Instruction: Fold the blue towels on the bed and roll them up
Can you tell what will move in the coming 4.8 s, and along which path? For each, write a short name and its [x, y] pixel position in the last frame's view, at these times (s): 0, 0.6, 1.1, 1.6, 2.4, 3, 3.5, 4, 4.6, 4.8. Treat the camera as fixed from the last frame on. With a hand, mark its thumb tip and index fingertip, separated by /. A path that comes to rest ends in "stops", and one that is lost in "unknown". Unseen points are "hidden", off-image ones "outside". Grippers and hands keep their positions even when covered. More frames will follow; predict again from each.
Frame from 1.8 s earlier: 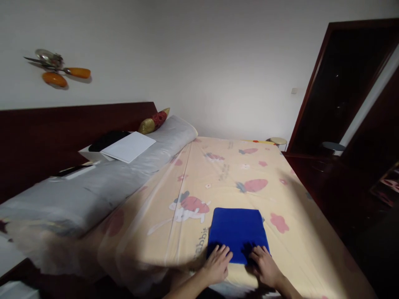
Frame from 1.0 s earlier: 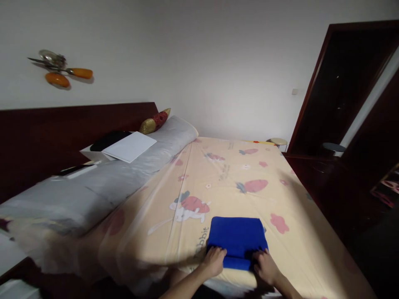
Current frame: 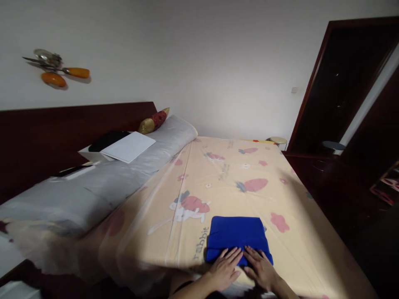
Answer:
blue towel: [238, 238] [237, 239] [237, 238] [237, 245] [236, 244] [238, 244] [238, 244] [237, 243] [237, 247] [237, 247]
left hand: [238, 273]/[244, 253] [227, 260]/[231, 248] [219, 262]/[229, 247] [220, 261]/[227, 249] [222, 252]/[224, 238] [228, 264]/[234, 244] [225, 260]/[229, 246] [216, 263]/[230, 249] [220, 264]/[229, 249] [222, 264]/[227, 242]
right hand: [247, 267]/[243, 251] [257, 260]/[252, 253] [261, 266]/[250, 252] [260, 267]/[252, 256] [255, 252]/[257, 240] [251, 269]/[247, 247] [259, 269]/[252, 246] unknown

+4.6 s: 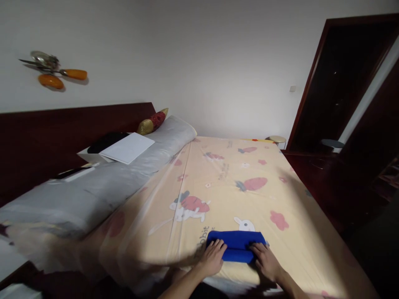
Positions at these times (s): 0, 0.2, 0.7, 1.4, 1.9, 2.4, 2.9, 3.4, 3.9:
left hand: [220, 262]/[229, 247] [222, 262]/[227, 240] [221, 261]/[226, 247] [216, 251]/[227, 242] [208, 251]/[219, 238] [210, 249]/[218, 239] [212, 248]/[216, 234] [217, 254]/[227, 235] [214, 246]/[221, 235]
right hand: [257, 263]/[250, 249] [255, 255]/[255, 240] [257, 260]/[251, 247] [263, 257]/[253, 242] [268, 255]/[258, 240] [267, 252]/[261, 243] [268, 253]/[261, 239] [262, 254]/[254, 236] [264, 252]/[257, 240]

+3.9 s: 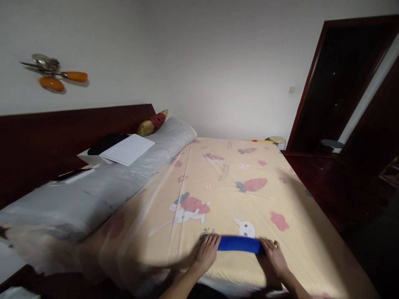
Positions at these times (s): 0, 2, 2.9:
blue towel: [238, 244] [248, 258] [288, 236]
left hand: [213, 247]/[221, 236] [241, 275]/[241, 261] [231, 271]/[238, 259]
right hand: [264, 253]/[257, 240] [257, 261]/[249, 243] [300, 228]/[301, 217]

